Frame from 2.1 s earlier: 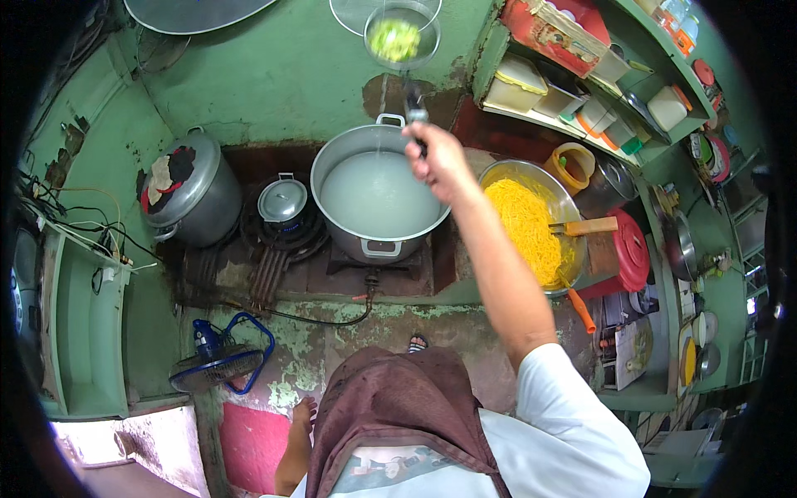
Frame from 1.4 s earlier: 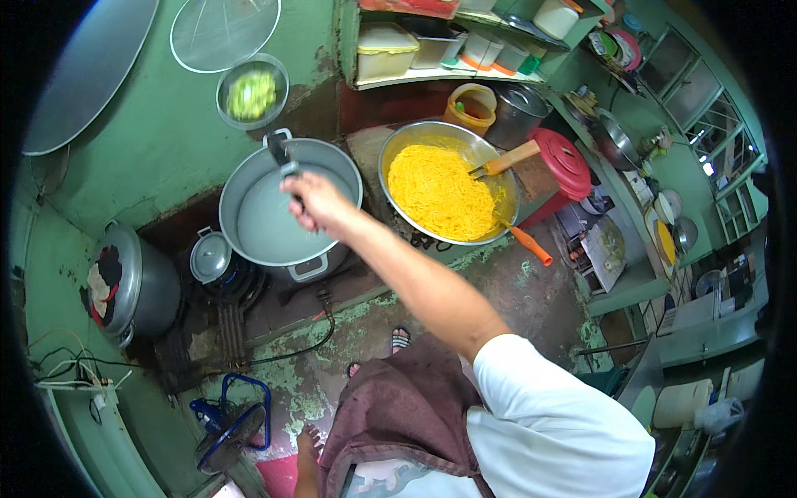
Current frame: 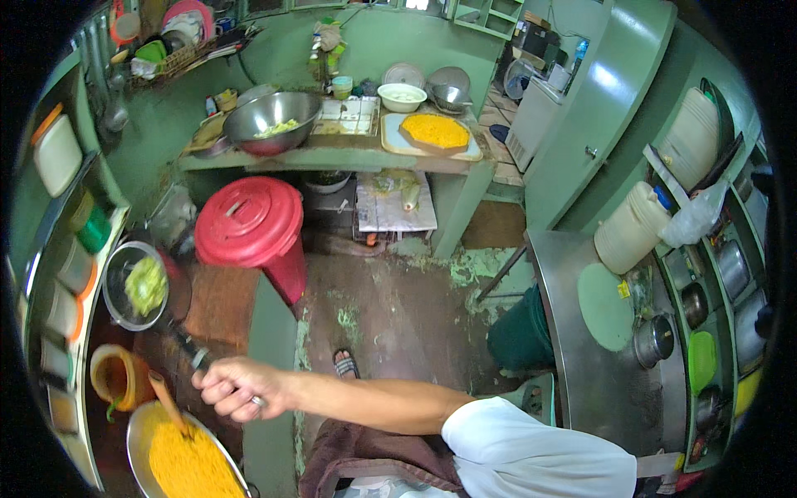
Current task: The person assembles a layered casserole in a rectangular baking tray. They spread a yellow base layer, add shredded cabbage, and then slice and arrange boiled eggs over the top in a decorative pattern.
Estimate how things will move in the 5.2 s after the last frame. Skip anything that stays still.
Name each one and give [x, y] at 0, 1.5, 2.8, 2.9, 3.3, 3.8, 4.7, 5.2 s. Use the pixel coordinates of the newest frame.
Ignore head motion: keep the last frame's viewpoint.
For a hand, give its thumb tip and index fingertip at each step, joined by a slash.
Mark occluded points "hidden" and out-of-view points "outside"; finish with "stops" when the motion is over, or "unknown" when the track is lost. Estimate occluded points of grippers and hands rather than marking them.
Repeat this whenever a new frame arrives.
wire mesh strainer with black handle: [139, 288] [463, 99] [202, 111] stops
portion of shredded cabbage: [146, 286] [442, 121] [435, 127] stops
large steel bowl of shredded cabbage: [273, 122] [273, 122] [266, 122] [252, 118] [208, 115] stops
left hand: [285, 409]/[289, 408] [303, 132]/[315, 156] [275, 153]/[274, 157] [250, 146]/[255, 152] [203, 135]/[209, 136] [289, 132]/[293, 138] [404, 95]/[405, 87] [406, 95]/[402, 88]
right hand: [207, 379]/[207, 379] [470, 136]/[466, 136] [312, 100]/[317, 105] [307, 95]/[307, 100] [339, 120]/[337, 120] [415, 108]/[415, 106] [404, 88]/[408, 85] [407, 87]/[409, 86]

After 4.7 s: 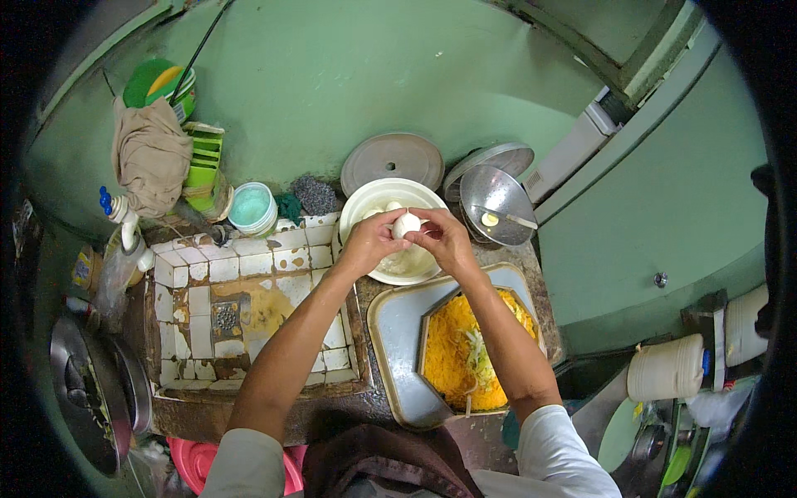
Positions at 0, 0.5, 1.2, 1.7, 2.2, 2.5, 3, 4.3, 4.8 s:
boiled egg: [406, 225] [402, 225] [402, 218] [401, 219] [378, 211] [391, 247] [334, 248] [320, 383] [366, 356]
small knife: [511, 218] [511, 218] [511, 218] [511, 218] [511, 218] [511, 218] [508, 207] [500, 394] [496, 375]
left hand: [408, 248]/[404, 209] [411, 242]/[398, 211] [411, 231]/[402, 205] [411, 229]/[404, 211] [390, 221]/[384, 200] [381, 249]/[386, 238] [343, 225]/[343, 226] [324, 363]/[329, 361] [374, 335]/[376, 335]
right hand: [410, 236]/[415, 214] [415, 226]/[417, 214] [413, 216]/[411, 209] [413, 216]/[407, 205] [422, 224]/[416, 215] [402, 255]/[399, 237] [512, 215]/[512, 209] [510, 402]/[509, 391] [500, 386]/[499, 376]

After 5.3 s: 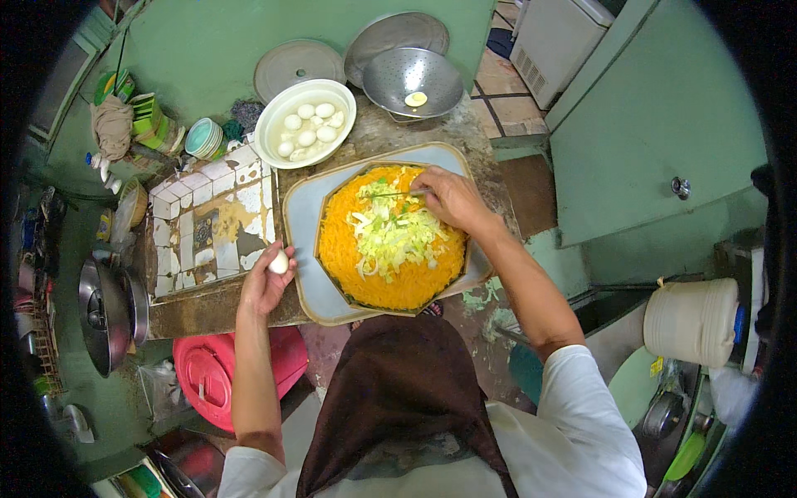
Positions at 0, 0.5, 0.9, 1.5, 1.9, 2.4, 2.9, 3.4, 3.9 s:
boiled egg: [279, 261] [267, 280] [262, 265] [271, 275] [328, 265] [344, 241] [328, 234] [284, 244] [272, 245]
small knife: [401, 193] [423, 263] [416, 246] [378, 230] [367, 225] [364, 215] [409, 220] [420, 259] [420, 263]
left hand: [271, 247]/[278, 244] [269, 254]/[274, 261] [267, 241]/[273, 246] [279, 255]/[284, 259] [346, 258]/[348, 261] [367, 246]/[364, 248] [345, 240]/[343, 223] [296, 222]/[299, 222] [281, 223]/[286, 224]
right hand: [432, 194]/[422, 188] [455, 284]/[447, 268] [446, 278]/[451, 265] [395, 256]/[408, 250] [385, 251]/[398, 245] [377, 247]/[388, 245] [416, 249]/[429, 249] [438, 294]/[444, 282] [436, 293]/[441, 281]

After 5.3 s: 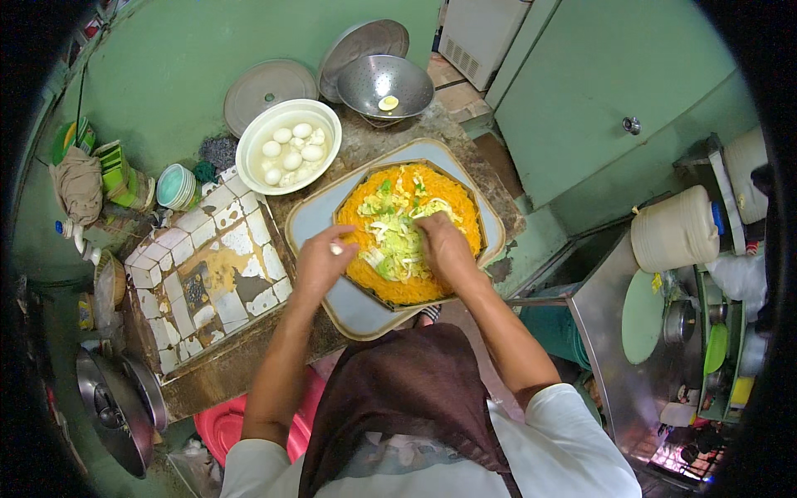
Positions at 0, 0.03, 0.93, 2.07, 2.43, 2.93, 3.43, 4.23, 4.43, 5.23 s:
boiled egg: [336, 248] [328, 248] [313, 279] [313, 301] [311, 302] [296, 304] [295, 303] [293, 285] stops
small knife: [411, 220] [405, 226] [467, 237] [451, 254] [433, 264] [456, 263] [466, 271] [399, 246] [378, 254] [413, 282]
left hand: [354, 250]/[349, 236] [345, 250]/[340, 235] [326, 259]/[328, 255] [321, 274]/[323, 271] [318, 276]/[323, 274] [307, 277]/[312, 274] [303, 277]/[309, 274] [283, 281]/[294, 272] [283, 285]/[292, 269] [293, 283]/[294, 263]
right hand: [430, 241]/[424, 226] [428, 245]/[420, 231] [491, 254]/[484, 243] [491, 251]/[477, 244] [474, 278]/[460, 268] [474, 281]/[469, 269] [495, 294]/[488, 281] [417, 276]/[413, 259] [404, 282]/[401, 266] [434, 301]/[435, 289]

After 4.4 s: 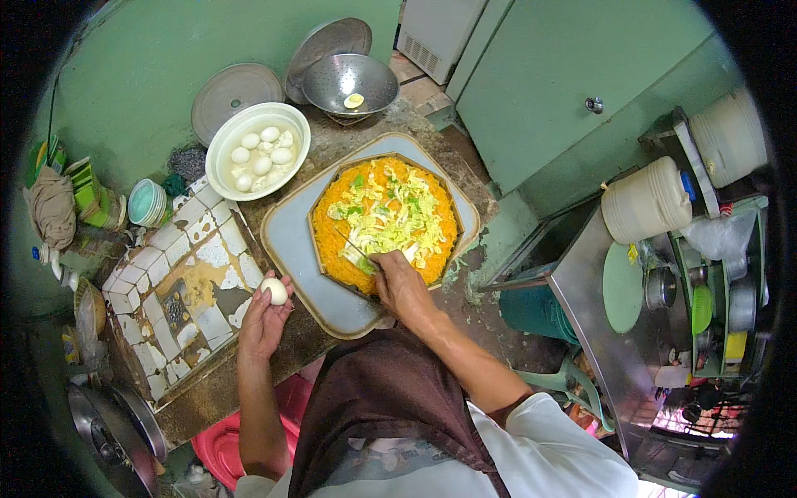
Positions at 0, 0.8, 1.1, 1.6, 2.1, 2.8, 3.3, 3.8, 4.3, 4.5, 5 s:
boiled egg: [274, 291] [275, 289] [277, 292] [297, 299] [322, 267] [305, 290] [354, 280] [408, 279] [406, 275] [403, 283] [393, 280]
small knife: [357, 250] [395, 274] [415, 185] [409, 198] [347, 286] [326, 301] [394, 298] [436, 289] [431, 269] [431, 295] [415, 283]
left hand: [265, 291]/[272, 275] [275, 288]/[273, 268] [277, 291]/[273, 271] [301, 300]/[295, 279] [331, 273]/[317, 245] [306, 294]/[298, 267] [355, 272]/[355, 256] [410, 272]/[401, 258] [407, 267]/[396, 255] [406, 274]/[399, 264] [396, 273]/[392, 262]
right hand: [386, 275]/[381, 260] [418, 290]/[417, 279] [434, 205]/[434, 197] [425, 230]/[423, 229] [365, 311]/[367, 306] [334, 312]/[344, 305] [413, 306]/[406, 283] [452, 306]/[444, 289] [449, 292]/[438, 282] [448, 310]/[441, 294] [432, 310]/[424, 300]

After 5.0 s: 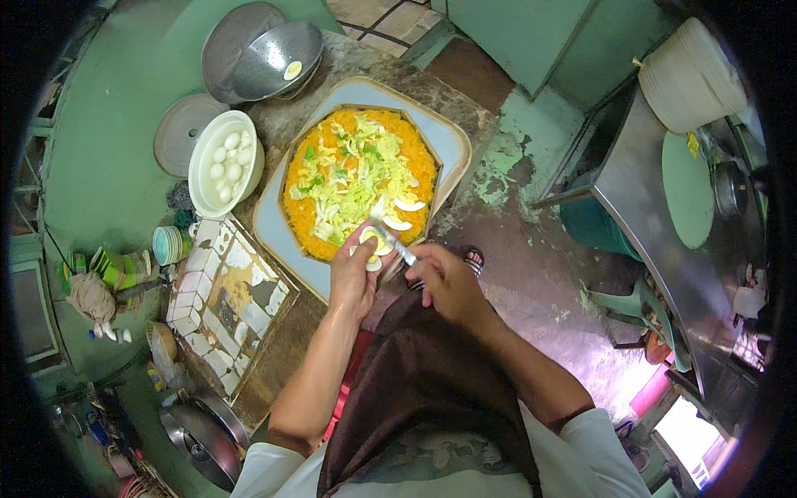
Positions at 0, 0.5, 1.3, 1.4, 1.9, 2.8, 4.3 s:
boiled egg: [375, 244] [358, 253] [334, 258] [331, 260] [308, 254] [413, 211] [407, 166]
small knife: [395, 243] [382, 250] [352, 281] [351, 282] [330, 273] [445, 204] [401, 136]
left hand: [371, 238]/[373, 223] [356, 246]/[359, 230] [335, 253]/[339, 238] [330, 255]/[336, 241] [314, 249]/[320, 235] [407, 204]/[404, 194] [395, 159]/[390, 155]
right hand: [421, 270]/[412, 258] [403, 275]/[398, 266] [362, 303]/[360, 288] [358, 302]/[357, 286] [341, 298]/[339, 281] [466, 207]/[451, 200] [427, 119]/[422, 125]

